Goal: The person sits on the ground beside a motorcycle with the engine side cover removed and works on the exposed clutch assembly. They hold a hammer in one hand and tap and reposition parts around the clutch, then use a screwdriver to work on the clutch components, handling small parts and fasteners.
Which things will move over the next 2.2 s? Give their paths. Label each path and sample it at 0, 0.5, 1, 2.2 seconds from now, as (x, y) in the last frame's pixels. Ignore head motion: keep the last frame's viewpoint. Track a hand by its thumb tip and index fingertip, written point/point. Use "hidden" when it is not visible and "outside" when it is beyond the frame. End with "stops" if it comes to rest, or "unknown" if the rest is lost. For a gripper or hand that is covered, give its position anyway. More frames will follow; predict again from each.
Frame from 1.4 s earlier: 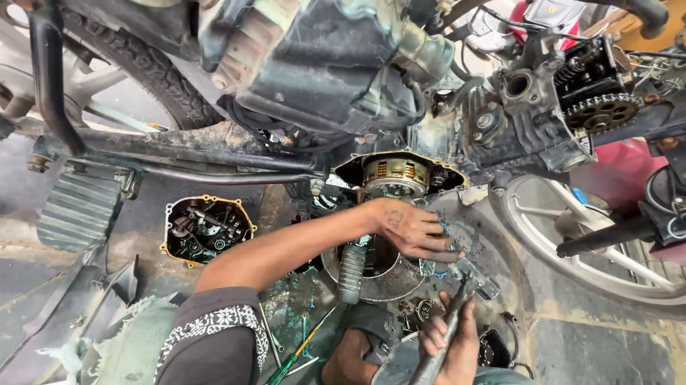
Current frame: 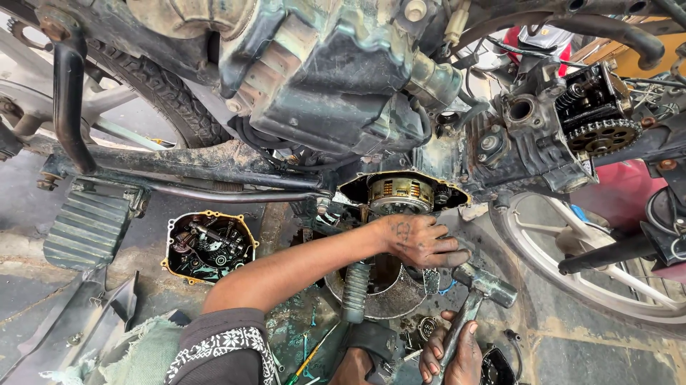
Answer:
dark metal punch tool: hidden (451, 258) hidden (454, 274)
left hand: (439, 261)/(466, 255) (450, 254)/(481, 278) (441, 262)/(477, 267) (440, 260)/(463, 257)

